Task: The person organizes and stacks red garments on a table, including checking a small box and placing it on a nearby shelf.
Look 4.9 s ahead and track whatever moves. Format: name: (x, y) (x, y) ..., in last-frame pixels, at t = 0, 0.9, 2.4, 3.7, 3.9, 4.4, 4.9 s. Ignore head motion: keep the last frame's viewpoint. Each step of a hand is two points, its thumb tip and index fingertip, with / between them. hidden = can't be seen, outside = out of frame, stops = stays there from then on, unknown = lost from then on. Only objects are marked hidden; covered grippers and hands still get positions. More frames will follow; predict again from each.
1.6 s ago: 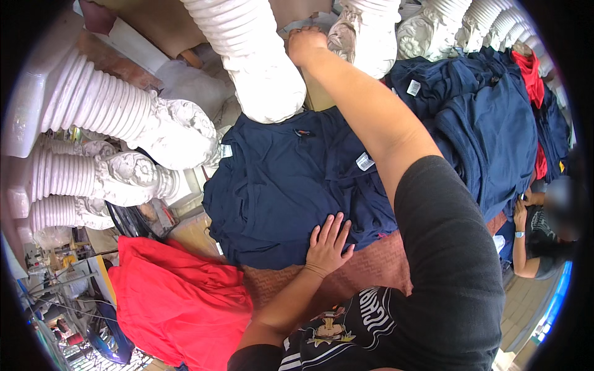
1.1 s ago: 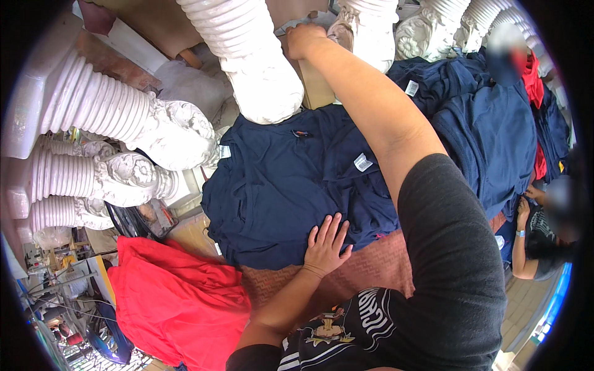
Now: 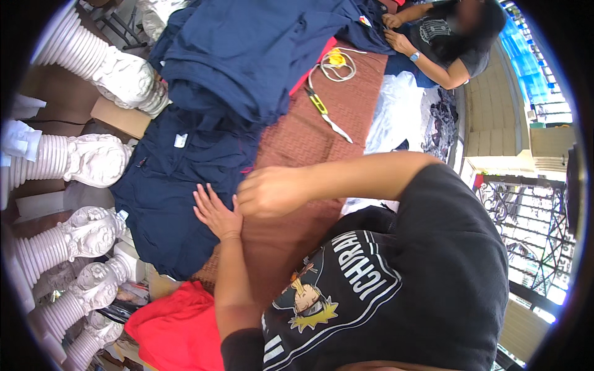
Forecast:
bundle of red shirts: (176, 329) (176, 329) (202, 339) (201, 336) (198, 339) (195, 338) (204, 338)
left hand: (235, 198)/(209, 186) (253, 310)/(236, 310) outside/(157, 367) (164, 367)/(158, 364) outside outside (181, 353)/(164, 354)
right hand: (254, 211)/(242, 203) (484, 270)/(464, 280) (188, 301)/(203, 289) (180, 297)/(195, 280) (185, 293)/(198, 283) (182, 300)/(196, 291) (170, 349)/(170, 344)

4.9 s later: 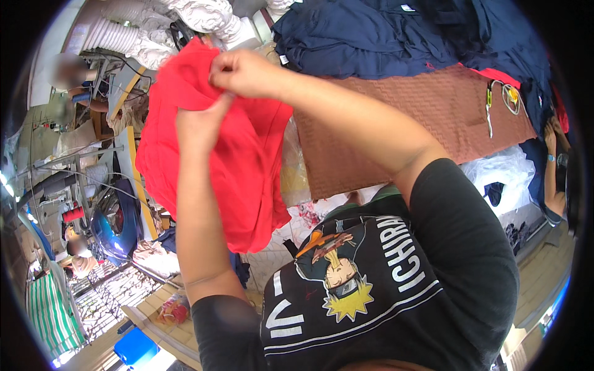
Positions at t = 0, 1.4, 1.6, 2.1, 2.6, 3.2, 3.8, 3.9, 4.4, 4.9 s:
bundle of red shirts: (223, 139) (383, 42) stops
bundle of red shirts: hidden (418, 113) (418, 113) (418, 113) (229, 118) (227, 115) (202, 120) (214, 110) (209, 131) (213, 128)
left hand: (222, 87)/(203, 74) (389, 177)/(375, 100) (427, 98)/(424, 58) (312, 111)/(300, 91) (198, 100)/(200, 103) (226, 89)/(218, 91) (133, 102)/(142, 105) (206, 91)/(191, 88) (151, 105)/(155, 105) (153, 101)/(164, 103)
right hand: (219, 73)/(222, 75) (428, 122)/(420, 113) (447, 113)/(439, 99) (384, 92)/(374, 80) (282, 93)/(293, 103) (241, 67)/(252, 71) (253, 68)/(259, 72) (224, 75)/(229, 77) (275, 93)/(287, 95) (276, 89)/(280, 95)

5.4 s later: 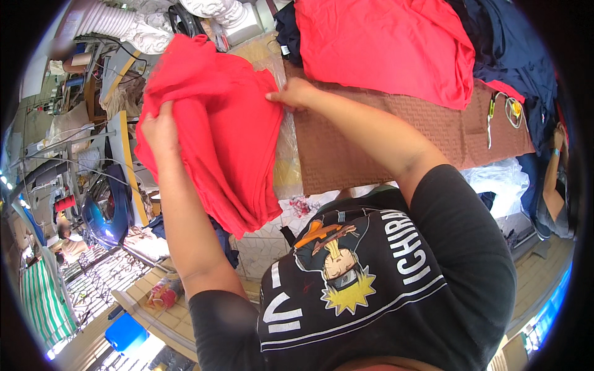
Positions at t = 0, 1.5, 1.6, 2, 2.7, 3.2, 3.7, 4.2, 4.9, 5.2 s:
bundle of red shirts: (212, 128) (480, 47) (524, 68) hidden (516, 23) (522, 35) stops
bundle of red shirts: hidden hidden hidden (248, 149) (248, 149) (248, 149) (212, 137) (213, 125) (223, 120) (223, 124)

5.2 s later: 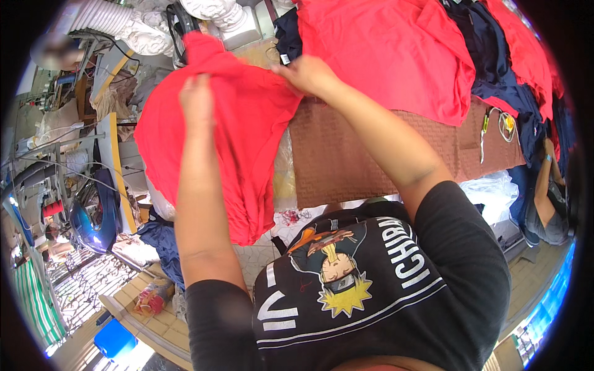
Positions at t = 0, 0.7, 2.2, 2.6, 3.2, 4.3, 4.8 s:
bundle of red shirts: (226, 137) (220, 137) (126, 104) hidden (561, 267) hidden hidden
left hand: (207, 70)/(205, 69) (202, 73)/(197, 69) (72, 134)/(57, 126) unknown
right hand: (278, 76)/(293, 84) (283, 91)/(299, 95) (139, 238)/(114, 156) unknown

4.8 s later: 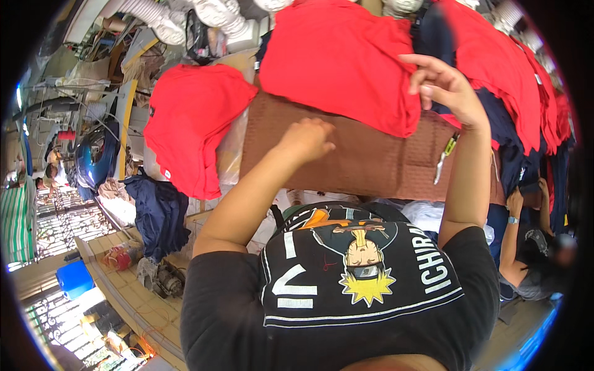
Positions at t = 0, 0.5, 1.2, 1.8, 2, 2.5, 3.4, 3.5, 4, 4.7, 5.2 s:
bundle of red shirts: (193, 125) (189, 112) (162, 117) (177, 113) (170, 108) (190, 111) (196, 113) (196, 113) (189, 115) outside (348, 56)
left hand: (330, 147)/(329, 128) (248, 108)/(246, 102) (112, 98)/(122, 92) (120, 98)/(130, 92) (115, 87)/(124, 80) (224, 73)/(225, 72) (196, 74)/(199, 72) (181, 76)/(183, 75) (193, 79)/(192, 71) (235, 2)/outside (300, 128)/(306, 110)
right hand: (422, 89)/(403, 60) (263, 124)/(262, 120) (221, 105)/(224, 112) (259, 105)/(272, 105) (263, 89)/(267, 95) (225, 67)/(234, 69) (251, 87)/(263, 94) (256, 96)/(266, 105) (190, 100)/(188, 90) (211, 18)/(220, 13) (360, 105)/(359, 105)

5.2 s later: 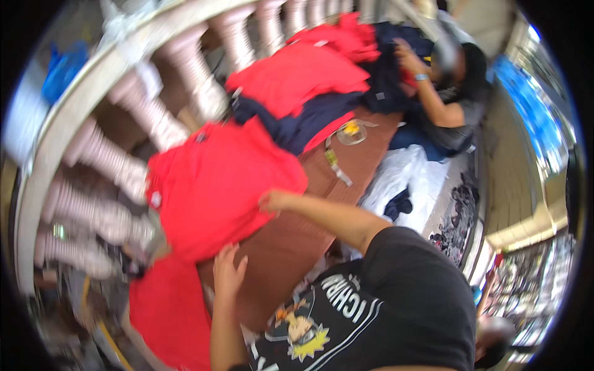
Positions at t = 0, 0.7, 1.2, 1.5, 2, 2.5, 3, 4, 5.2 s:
bundle of red shirts: (223, 185) (216, 202) (216, 202) (216, 202) (216, 202) (216, 202) (220, 188) (216, 207) (187, 235)
bundle of red shirts: (172, 311) (164, 323) (172, 329) (170, 330) (116, 337) (174, 329) (168, 314) stops
yellow-green thread snips: (333, 161) (333, 161) (333, 161) (333, 161) (333, 161) (333, 161) (333, 161) (333, 161) (290, 237)
left hand: (245, 260)/(236, 246) (197, 340)/(176, 326) (227, 353)/(202, 351) (214, 358)/(196, 354) outside (209, 368)/(189, 359) (181, 219)/(165, 226) (177, 270)/(163, 275) outside
right hand: (261, 208)/(260, 208) (187, 287)/(189, 290) (196, 296)/(198, 300) (191, 308)/(190, 313) (111, 349)/(110, 344) (226, 310)/(234, 306) (277, 197)/(280, 203) (288, 210)/(292, 214) (292, 224)/(292, 218)

